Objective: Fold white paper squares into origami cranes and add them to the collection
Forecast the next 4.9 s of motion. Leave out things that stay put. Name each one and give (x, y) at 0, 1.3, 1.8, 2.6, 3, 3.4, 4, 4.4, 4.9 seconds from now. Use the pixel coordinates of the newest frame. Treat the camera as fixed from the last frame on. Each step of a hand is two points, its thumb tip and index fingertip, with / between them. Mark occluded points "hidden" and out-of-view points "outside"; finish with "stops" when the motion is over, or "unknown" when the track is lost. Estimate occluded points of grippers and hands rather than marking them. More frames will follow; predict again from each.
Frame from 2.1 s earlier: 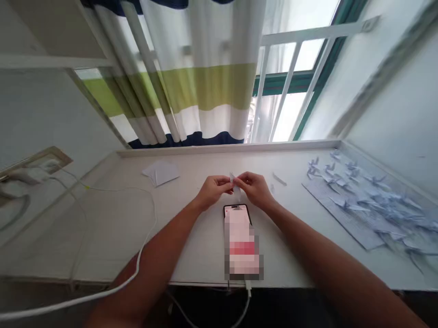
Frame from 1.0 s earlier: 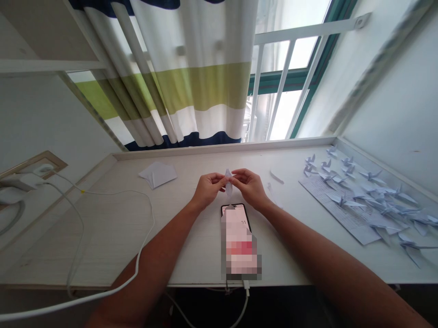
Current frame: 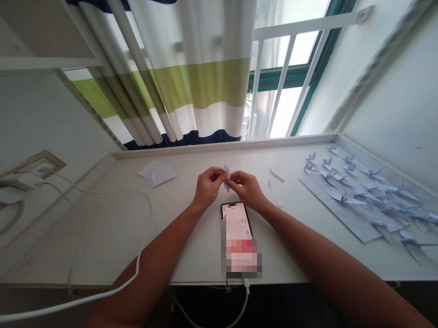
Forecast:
white origami crane: (227, 178) (233, 177) (228, 175) (232, 170) (233, 173) (233, 175) (230, 172) stops
left hand: (229, 173)/(225, 172) (233, 177)/(235, 176) (225, 170)/(226, 174) (230, 172)/(231, 174) (234, 175)/(230, 176) (234, 177)/(229, 178) (232, 173)/(228, 175) (229, 172)/(224, 169) (231, 174)/(229, 172)
right hand: (224, 179)/(227, 181) (230, 177)/(231, 172) (227, 179)/(229, 175) (232, 174)/(235, 167) (231, 176)/(232, 171) stops

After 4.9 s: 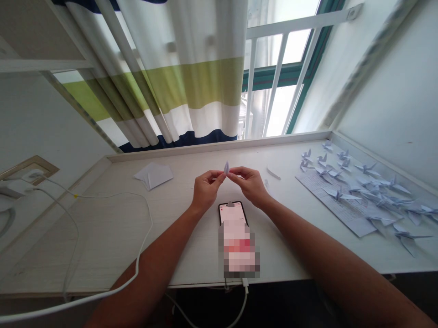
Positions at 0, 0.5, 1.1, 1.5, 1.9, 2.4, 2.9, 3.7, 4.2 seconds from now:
right hand: (228, 174)/(228, 172) (226, 175)/(226, 173) (228, 172)/(233, 172) (227, 175)/(228, 170) (229, 174)/(223, 168) (229, 175)/(226, 172) (225, 180)/(224, 182) (228, 177)/(224, 177) (230, 177)/(227, 179)

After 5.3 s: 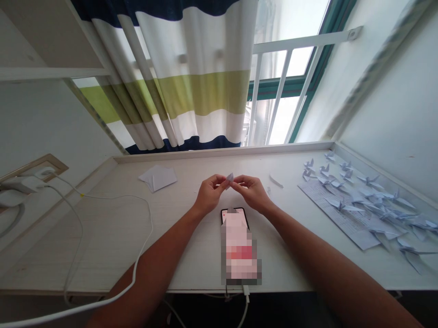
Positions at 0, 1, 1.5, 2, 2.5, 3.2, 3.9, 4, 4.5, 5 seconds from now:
white origami crane: (230, 179) (236, 188) (228, 178) (230, 180) (231, 182) stops
left hand: (231, 181)/(230, 181) (237, 192)/(237, 187) (231, 180)/(225, 177) (230, 178)/(228, 180) (230, 178)/(229, 175) (227, 179)/(225, 179) (227, 182)/(230, 180) (227, 183)/(231, 180) (231, 182)/(226, 173) (228, 177)/(220, 166)

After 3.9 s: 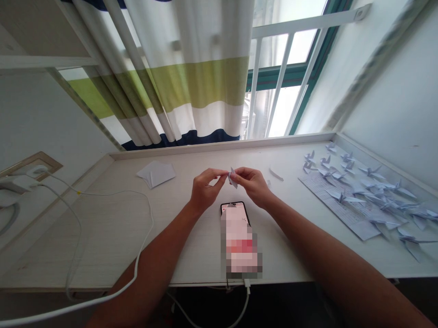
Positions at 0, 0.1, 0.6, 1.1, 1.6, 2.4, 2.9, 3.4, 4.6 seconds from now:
white origami crane: (233, 178) (233, 178) (233, 177) (231, 178) (232, 178) (230, 183) (233, 186) (232, 187) (258, 166)
left hand: (226, 176)/(229, 174) (226, 176)/(230, 174) (230, 176)/(224, 166) (227, 170)/(219, 160) (228, 175)/(223, 164) (229, 177)/(228, 179) (231, 179)/(230, 181) (231, 179)/(230, 182) (258, 157)/(258, 162)
right hand: (231, 175)/(231, 176) (231, 175)/(232, 176) (231, 177)/(232, 178) (229, 177)/(231, 179) (232, 177)/(231, 177) (229, 177)/(229, 180) (231, 175)/(231, 177) (232, 172)/(232, 179) (260, 174)/(253, 166)

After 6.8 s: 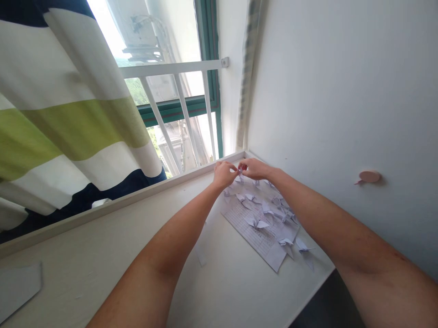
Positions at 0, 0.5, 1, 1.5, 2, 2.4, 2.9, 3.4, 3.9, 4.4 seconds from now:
white paper square: (16, 290) (16, 290) (16, 290) (16, 290) (21, 288) (24, 284) (14, 290) (119, 222) (139, 226) (139, 225)
left hand: (240, 170)/(238, 172) (233, 167)/(233, 168) (233, 169)/(232, 172) (159, 197)/(163, 196) outside outside outside (84, 250)/(104, 235) (101, 255)/(112, 244) (98, 257)/(104, 244)
right hand: (243, 172)/(239, 172) (244, 172)/(237, 172) (250, 177)/(246, 178) (201, 185)/(197, 184) (1, 316)/outside (6, 303)/(9, 304) outside (110, 239)/(126, 214) (134, 239)/(144, 212) (135, 239)/(142, 224)

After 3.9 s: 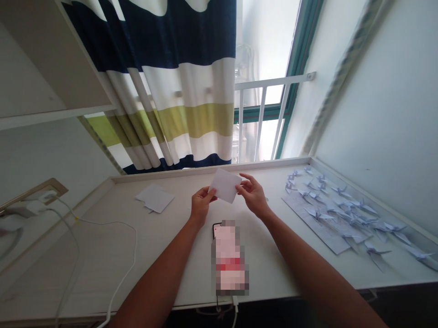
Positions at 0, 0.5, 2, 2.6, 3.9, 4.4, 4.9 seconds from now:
white paper square: (225, 185) (226, 184) (228, 194) (228, 192) (223, 183) stops
right hand: (236, 184)/(238, 174) (237, 184)/(236, 180) (236, 186)/(235, 182) (236, 186)/(238, 179) (233, 188)/(235, 185) (233, 187)/(233, 190) (232, 187)/(232, 190)

